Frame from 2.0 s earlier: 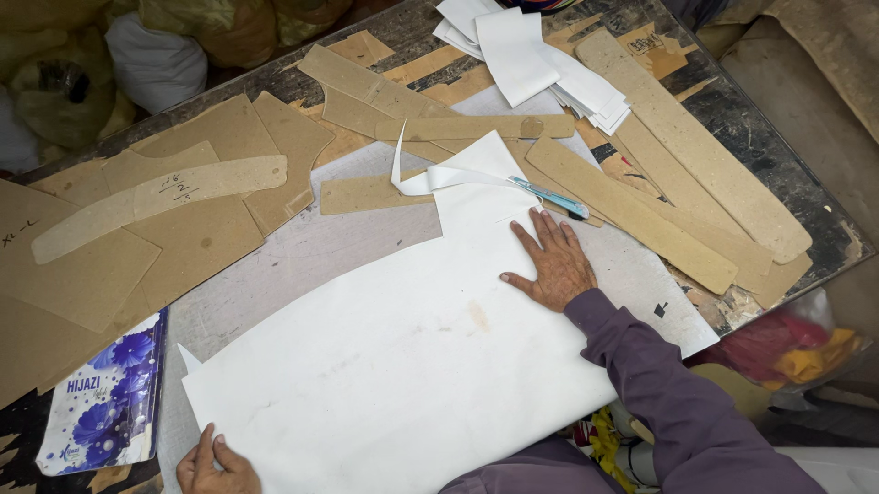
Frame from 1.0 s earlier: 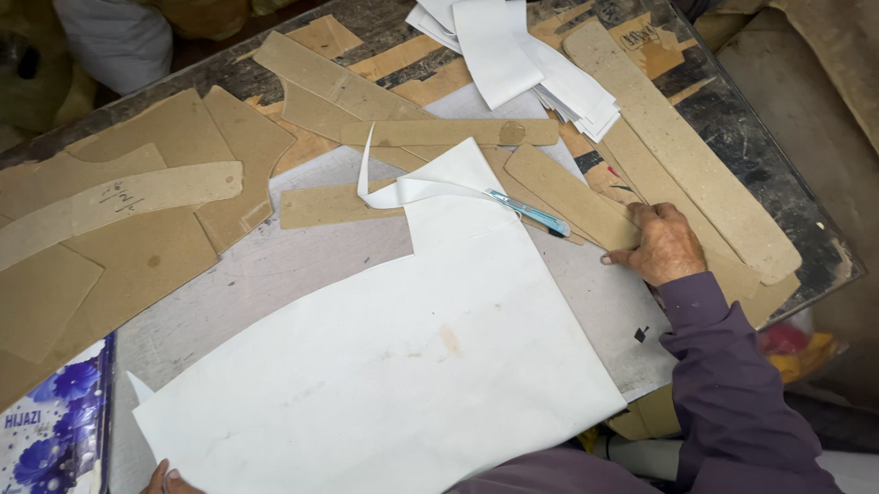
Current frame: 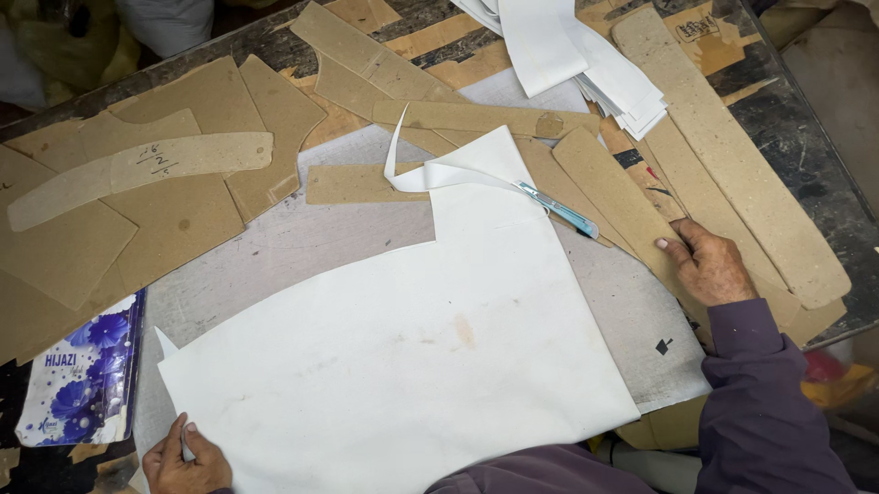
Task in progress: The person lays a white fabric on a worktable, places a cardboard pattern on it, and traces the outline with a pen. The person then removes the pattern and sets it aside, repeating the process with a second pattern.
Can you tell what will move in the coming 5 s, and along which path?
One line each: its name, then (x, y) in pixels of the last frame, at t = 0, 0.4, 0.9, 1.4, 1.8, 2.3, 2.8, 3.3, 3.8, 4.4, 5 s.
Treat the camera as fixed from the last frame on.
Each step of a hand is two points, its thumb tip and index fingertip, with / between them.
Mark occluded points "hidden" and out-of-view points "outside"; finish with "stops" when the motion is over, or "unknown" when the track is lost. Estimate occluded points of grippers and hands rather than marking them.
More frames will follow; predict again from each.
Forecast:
short rounded cardboard pattern marked 10: (637, 222) (635, 221) (635, 221) (635, 223) (612, 238) (615, 238) (616, 235) (630, 213) (646, 220) stops
large tapered cardboard pattern: (552, 178) (552, 178) (552, 178) (552, 178) (552, 178) (552, 178) (552, 178) (552, 178) (552, 178) (552, 178) (549, 207)
right hand: (661, 244)/(666, 231) (658, 243)/(667, 227) (657, 243)/(668, 230) (661, 233)/(664, 227) (613, 253)/(616, 248) (606, 259)/(616, 227) (623, 238)/(628, 224) (658, 222)/(668, 209) (581, 274)/(581, 260) (566, 282)/(580, 259) (560, 211)/(580, 178)

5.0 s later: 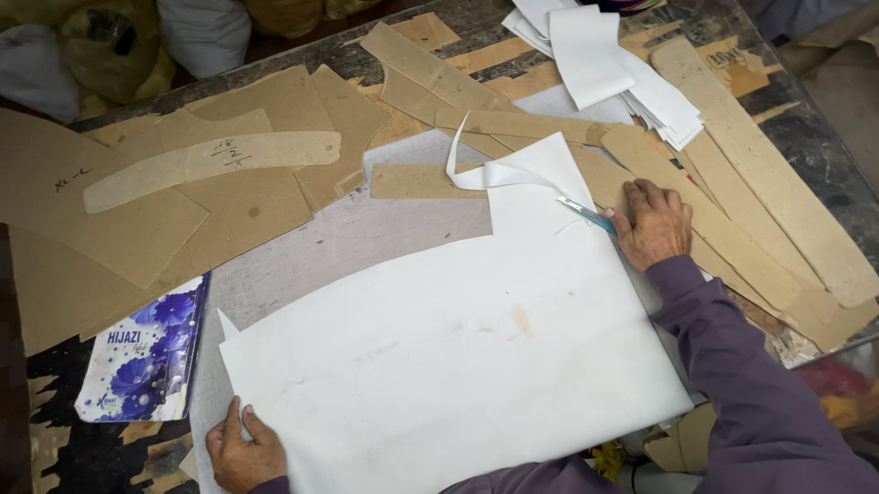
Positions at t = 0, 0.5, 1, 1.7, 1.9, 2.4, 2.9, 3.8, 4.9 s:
long straight cardboard strip: (501, 114) (501, 114) (501, 114) (518, 120) (540, 106) (463, 275) (441, 348) (441, 350) (462, 284)
large tapered cardboard pattern: (618, 195) (592, 157) (526, 167) (490, 166) stops
left hand: (246, 404)/(234, 399) (250, 409)/(235, 403) (250, 411)/(236, 407) (251, 413)/(239, 407) (251, 412)/(239, 404) (252, 409)/(240, 398) (248, 420)/(221, 396) (283, 442)/(248, 405) (280, 377)/(246, 347)
right hand: (608, 213)/(627, 183) (586, 167)/(600, 157) (539, 162)/(520, 150) (511, 125)/(523, 112) (507, 80)/(512, 64) (437, 273)/(410, 258) (558, 250)/(552, 218) (601, 323)/(593, 290) (588, 266)/(586, 245)

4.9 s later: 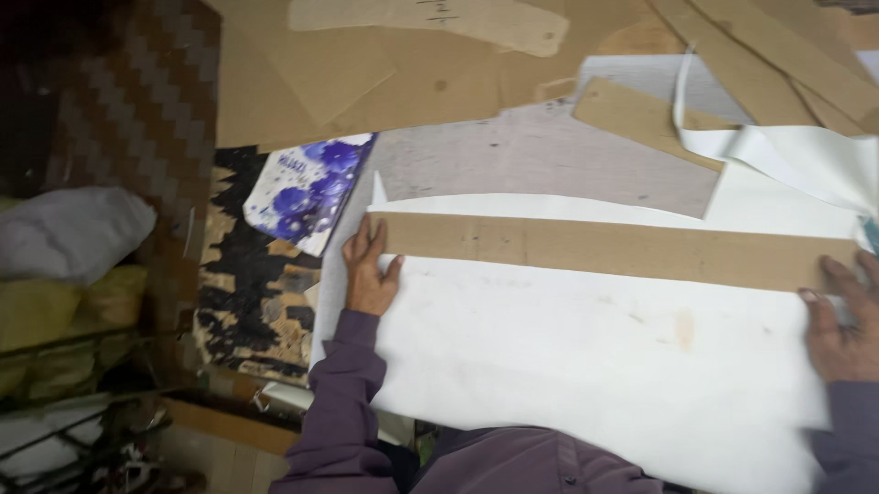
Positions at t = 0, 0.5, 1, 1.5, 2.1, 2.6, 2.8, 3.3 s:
long straight cardboard strip: (611, 250) (604, 248) (607, 247) (576, 243) (560, 245) (568, 245) (566, 246) (561, 245)
blue utility knife: (869, 233) (869, 233) (869, 233) (869, 233) outside outside outside outside
thin white fabric scrap: (749, 148) (749, 148) (749, 148) (749, 148) (749, 148) (749, 148) (749, 148) (765, 131)

